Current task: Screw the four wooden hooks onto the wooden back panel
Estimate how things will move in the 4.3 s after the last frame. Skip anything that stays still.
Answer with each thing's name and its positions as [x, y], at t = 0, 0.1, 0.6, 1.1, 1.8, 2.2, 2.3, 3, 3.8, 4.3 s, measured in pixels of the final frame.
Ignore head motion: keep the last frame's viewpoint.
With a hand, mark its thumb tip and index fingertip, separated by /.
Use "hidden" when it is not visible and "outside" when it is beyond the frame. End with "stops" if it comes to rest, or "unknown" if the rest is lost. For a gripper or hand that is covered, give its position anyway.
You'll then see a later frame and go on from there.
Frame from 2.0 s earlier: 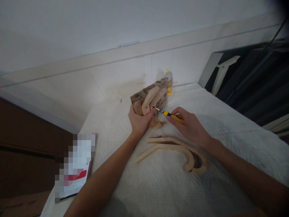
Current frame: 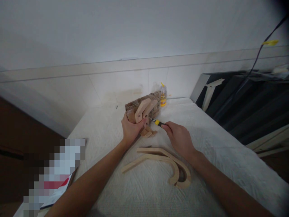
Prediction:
right hand: [162, 125]/[163, 130] [161, 126]/[162, 130] [163, 124]/[165, 128] [161, 130]/[162, 128] [161, 128]/[163, 128] [159, 124]/[157, 135] [159, 124]/[157, 133] [161, 122]/[158, 131] [159, 123]/[158, 130] [159, 125]/[159, 133]

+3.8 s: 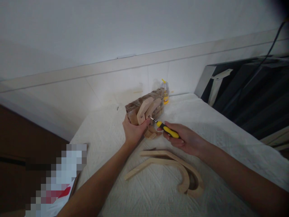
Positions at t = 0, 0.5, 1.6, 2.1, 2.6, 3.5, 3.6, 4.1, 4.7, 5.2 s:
right hand: [162, 123]/[163, 131] [163, 125]/[164, 134] [160, 126]/[163, 132] [163, 127]/[163, 129] [162, 127]/[161, 132] [161, 126]/[164, 131] [161, 129]/[163, 131] [166, 132]/[164, 133] [167, 133]/[165, 134] [164, 134]/[166, 135]

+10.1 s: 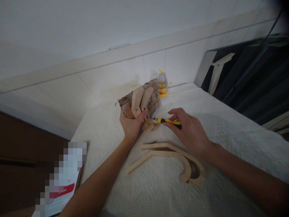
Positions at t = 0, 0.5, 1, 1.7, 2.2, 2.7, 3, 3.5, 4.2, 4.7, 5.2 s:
yellow and black screwdriver: [166, 121] [163, 124] [163, 121] [163, 122] [164, 122] [176, 117] [191, 113] [173, 103] [167, 102] [177, 106] [176, 102]
brown back panel with two wooden hooks attached: [140, 102] [140, 102] [140, 102] [140, 102] [139, 102] [145, 103] [158, 111] [162, 118] [162, 117] [160, 124] [156, 117]
left hand: [146, 111]/[134, 107] [146, 111]/[134, 107] [145, 111]/[134, 107] [146, 111]/[134, 106] [145, 111]/[134, 106] [144, 109]/[139, 109] [149, 112]/[146, 108] [150, 114]/[140, 106] [145, 114]/[140, 105] [149, 123]/[149, 116] [148, 117]/[148, 111]
right hand: [165, 121]/[167, 116] [162, 127]/[165, 124] [166, 123]/[169, 126] [166, 123]/[167, 124] [169, 126]/[166, 122] [174, 114]/[179, 113] [179, 114]/[188, 110] [177, 101]/[168, 89] [175, 94]/[165, 86] [176, 102]/[174, 90] [174, 103]/[172, 89]

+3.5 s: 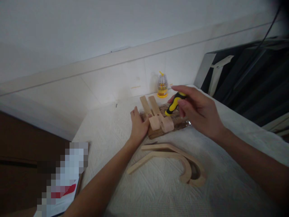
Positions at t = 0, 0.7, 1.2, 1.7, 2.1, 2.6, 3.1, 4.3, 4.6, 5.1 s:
yellow and black screwdriver: [174, 104] [169, 104] [178, 108] [177, 103] [178, 101] [181, 97] [183, 100] [178, 102] [181, 100] [183, 101]
brown back panel with two wooden hooks attached: [163, 119] [163, 118] [161, 125] [157, 118] [164, 127] [167, 129] stops
left hand: [151, 115]/[141, 107] [146, 115]/[141, 106] [150, 124]/[150, 117] [150, 118]/[149, 112] [141, 147]/[153, 118] [152, 99]/[153, 90] [181, 112]/[182, 108] [180, 115]/[188, 108] [180, 115]/[188, 108] [169, 110]/[173, 102]
right hand: [178, 102]/[170, 91] [176, 96]/[167, 88] [177, 104]/[175, 92] [175, 105]/[173, 91] [179, 100]/[174, 88] [175, 96]/[176, 85] [179, 93]/[182, 92] [181, 94]/[176, 90] [185, 91]/[180, 87] [189, 90]/[188, 90]

